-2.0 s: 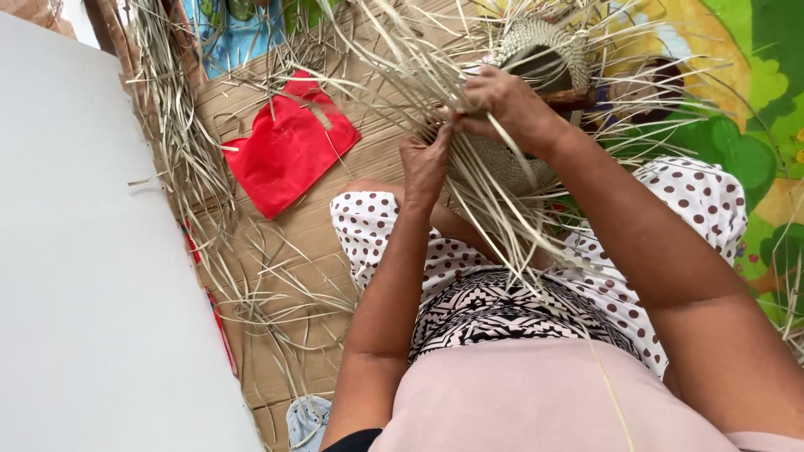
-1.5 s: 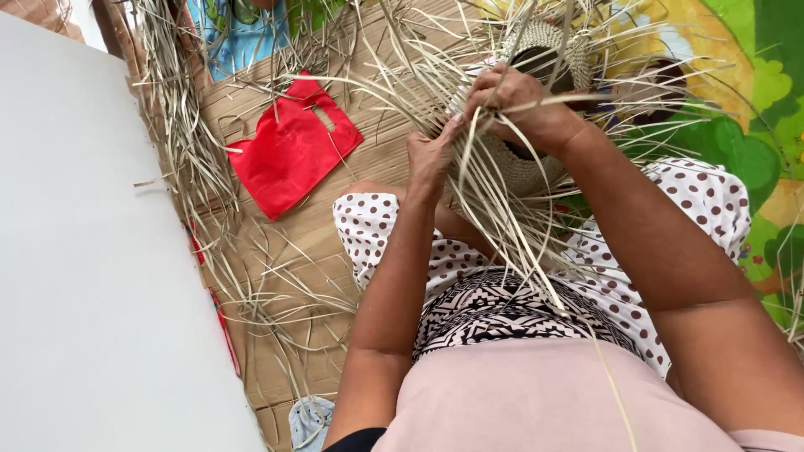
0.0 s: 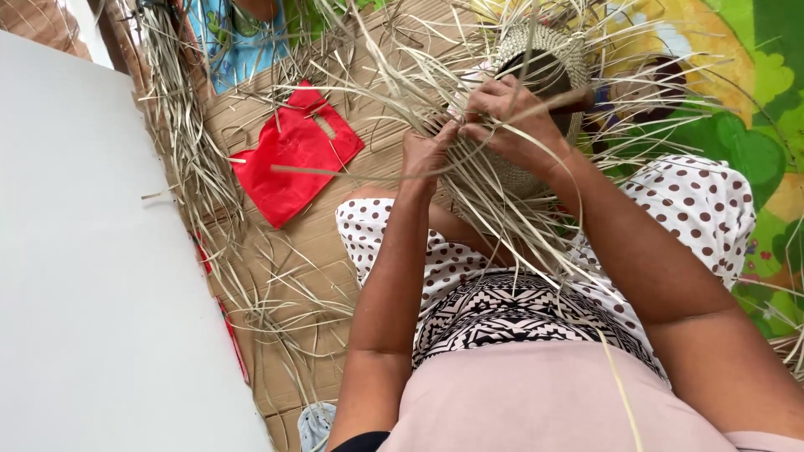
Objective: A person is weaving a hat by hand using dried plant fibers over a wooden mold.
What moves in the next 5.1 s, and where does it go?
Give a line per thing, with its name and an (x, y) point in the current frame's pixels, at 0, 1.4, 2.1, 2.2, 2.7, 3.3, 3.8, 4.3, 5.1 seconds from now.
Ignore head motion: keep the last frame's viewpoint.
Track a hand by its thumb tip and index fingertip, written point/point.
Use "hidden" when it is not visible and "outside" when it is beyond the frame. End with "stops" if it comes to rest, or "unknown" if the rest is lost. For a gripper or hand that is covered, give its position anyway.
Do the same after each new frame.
bunch of dried plant fiber strands: (455, 136) (451, 128) (454, 134) (457, 133) (453, 115) (456, 122) (456, 112) (463, 119) (463, 112)
left hand: (465, 119)/(411, 129) (461, 116)/(464, 116) (463, 119)/(409, 129) (462, 121)/(418, 133) (465, 119)/(462, 127) (464, 107)/(458, 108) (471, 108)/(470, 120) (474, 105)/(473, 109) (482, 104)/(476, 105)
right hand: (465, 133)/(473, 120) (450, 105)/(464, 106) (465, 119)/(466, 119) (469, 136)/(468, 127) (436, 72)/(436, 66) (468, 112)/(473, 110) (456, 80)/(448, 83) (486, 119)/(478, 115) (488, 119)/(482, 111)

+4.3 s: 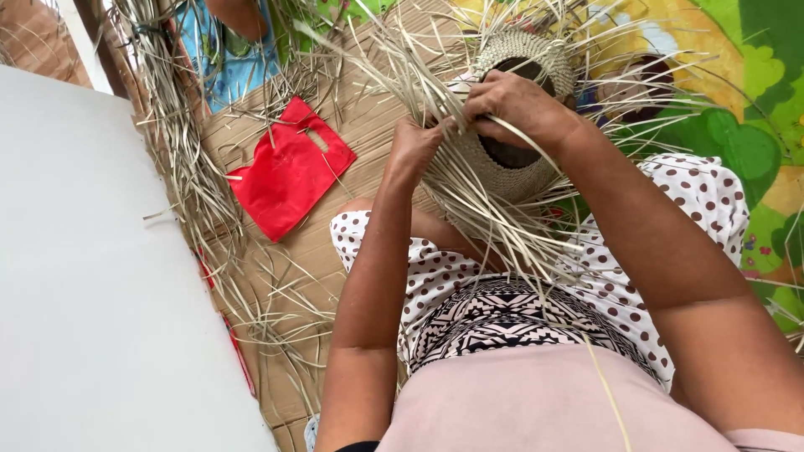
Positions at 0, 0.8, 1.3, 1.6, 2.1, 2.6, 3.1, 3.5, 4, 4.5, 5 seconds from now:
bunch of dried plant fiber strands: (447, 128) (448, 121) (444, 117) (448, 118) (443, 109) (446, 110) (454, 127) (453, 116) (450, 110) (452, 117) (450, 123)
left hand: (457, 114)/(457, 118) (465, 113)/(460, 114) (460, 117)/(460, 113) (468, 105)/(458, 105) (463, 115)/(460, 110) (469, 107)/(464, 98) (475, 110)/(463, 112) (473, 105)/(460, 103) (470, 105)/(472, 98) (481, 103)/(469, 106) (474, 109)/(464, 104)
right hand: (471, 127)/(463, 123) (473, 127)/(467, 119) (444, 93)/(447, 88) (462, 112)/(464, 108) (453, 83)/(441, 76) (454, 89)/(451, 86) (484, 146)/(482, 147) (499, 90)/(501, 87) (459, 64)/(472, 71) unknown

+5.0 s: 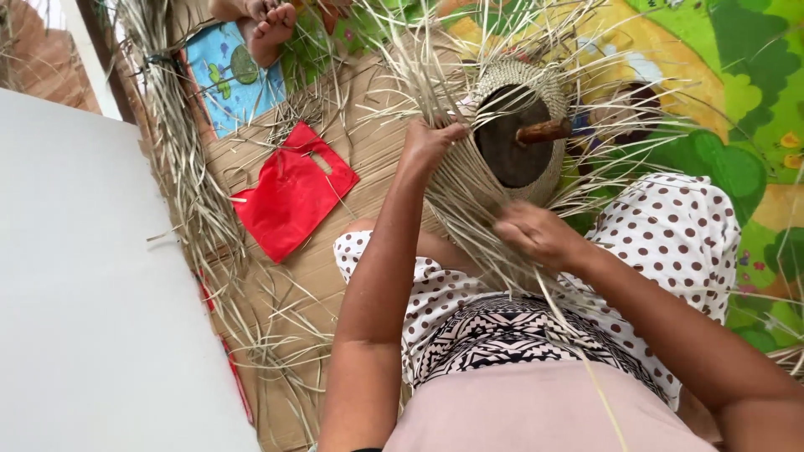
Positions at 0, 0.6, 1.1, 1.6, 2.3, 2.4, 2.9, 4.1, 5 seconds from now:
bunch of dried plant fiber strands: (452, 143) (455, 139) (456, 141) (456, 140) (431, 148) (434, 151) (434, 165) (436, 175) (450, 173)
left hand: (475, 130)/(465, 125) (470, 123)/(460, 121) (471, 122)/(458, 120) (471, 122)/(468, 118) (453, 148)/(447, 150) (444, 150)/(440, 157) (420, 178)/(414, 177) stops
right hand: (502, 228)/(500, 236) (471, 124)/(474, 117) (493, 135)/(492, 128) (466, 119)/(465, 115) (406, 202)/(403, 209) (407, 215)/(395, 220) (385, 239)/(382, 244) (469, 185)/(456, 151) (524, 204)/(523, 208)

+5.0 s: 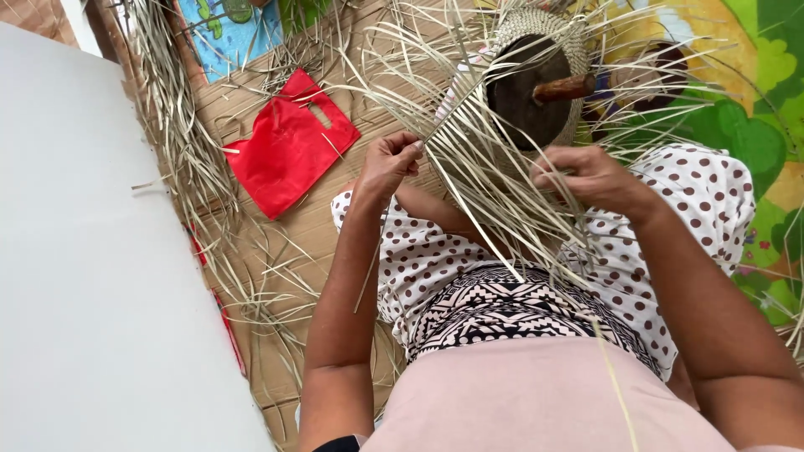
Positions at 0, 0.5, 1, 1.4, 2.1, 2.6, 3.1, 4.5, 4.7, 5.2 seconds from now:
bunch of dried plant fiber strands: (460, 133) (453, 128) (449, 132) (441, 139) (435, 126) (408, 112) (446, 154) (417, 117) (424, 103) (422, 113)
left hand: (422, 142)/(423, 141) (420, 141)/(425, 144) (419, 142)/(424, 141) (420, 144)/(428, 141) (426, 142)/(433, 142) (429, 140)/(434, 138) (427, 137)/(430, 143) (415, 138)/(427, 137) (431, 126)/(432, 129) (435, 126)/(443, 121)
right hand: (538, 170)/(535, 175) (500, 134)/(495, 66) (494, 117)/(460, 104) (417, 140)/(422, 133) (416, 142)/(424, 137) (401, 98)/(401, 111) (445, 134)/(434, 143) (418, 102)/(423, 108) (431, 109)/(435, 106) (432, 102)/(426, 101)

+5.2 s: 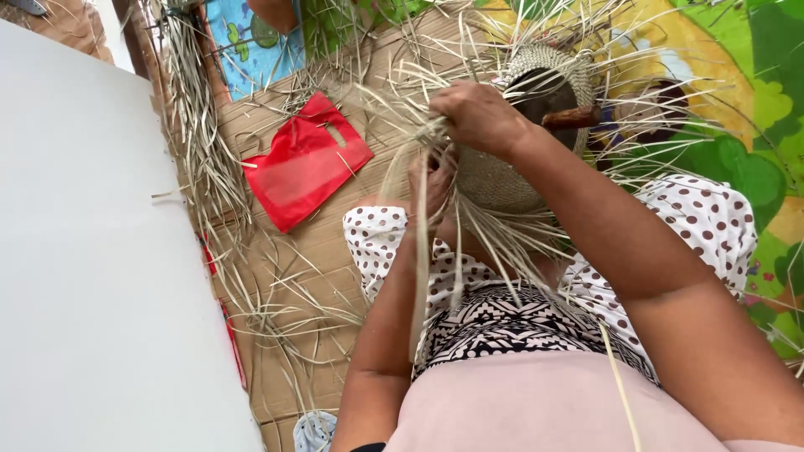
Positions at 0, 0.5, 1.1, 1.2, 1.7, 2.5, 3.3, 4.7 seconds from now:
bunch of dried plant fiber strands: (440, 136) (467, 139) (453, 136) (461, 140) (475, 157) (463, 137) (452, 124) (466, 124)
left hand: (452, 148)/(459, 144) (458, 149)/(462, 142) (463, 145)/(454, 140) (462, 142)/(453, 139) (464, 132)/(456, 145) (470, 136)/(470, 143) (470, 125)/(469, 131) (481, 122)/(476, 117)
right hand: (449, 126)/(444, 125) (456, 139)/(456, 131) (444, 117)/(443, 116) (451, 123)/(450, 119) (473, 146)/(464, 142) (460, 105)/(454, 108) (459, 105)/(452, 103) (484, 128)/(482, 126)

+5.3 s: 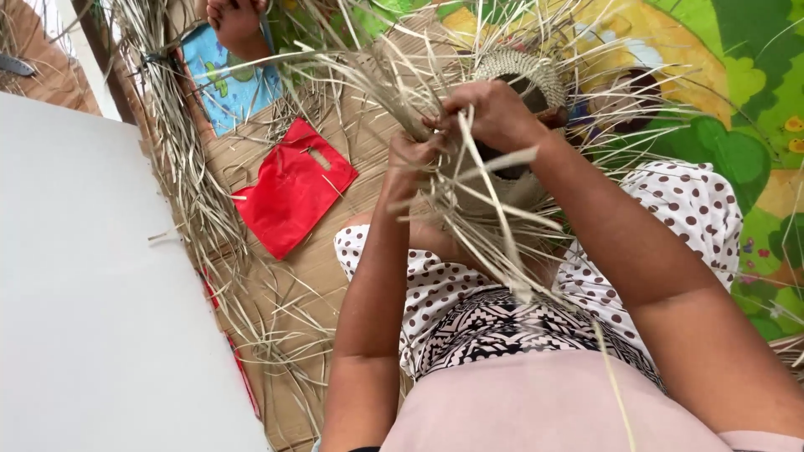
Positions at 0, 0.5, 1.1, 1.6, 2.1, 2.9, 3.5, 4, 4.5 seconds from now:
bunch of dried plant fiber strands: (440, 128) (434, 112) (441, 124) (431, 113) (441, 122) (436, 107) (433, 107) (443, 117) (437, 114)
left hand: (450, 126)/(446, 130) (438, 115)/(446, 117) (456, 121)/(452, 123) (449, 124)/(446, 128) (458, 125)/(452, 123) (459, 124)/(457, 116) (452, 145)/(449, 137) (459, 125)/(455, 124) (467, 115)/(459, 111)
right hand: (447, 130)/(444, 124) (439, 104)/(441, 103) (464, 135)/(458, 131) (443, 103)/(438, 98) (468, 127)/(460, 125) (460, 111)/(463, 111) (452, 93)/(457, 95) (483, 144)/(482, 151) (498, 103)/(498, 103)

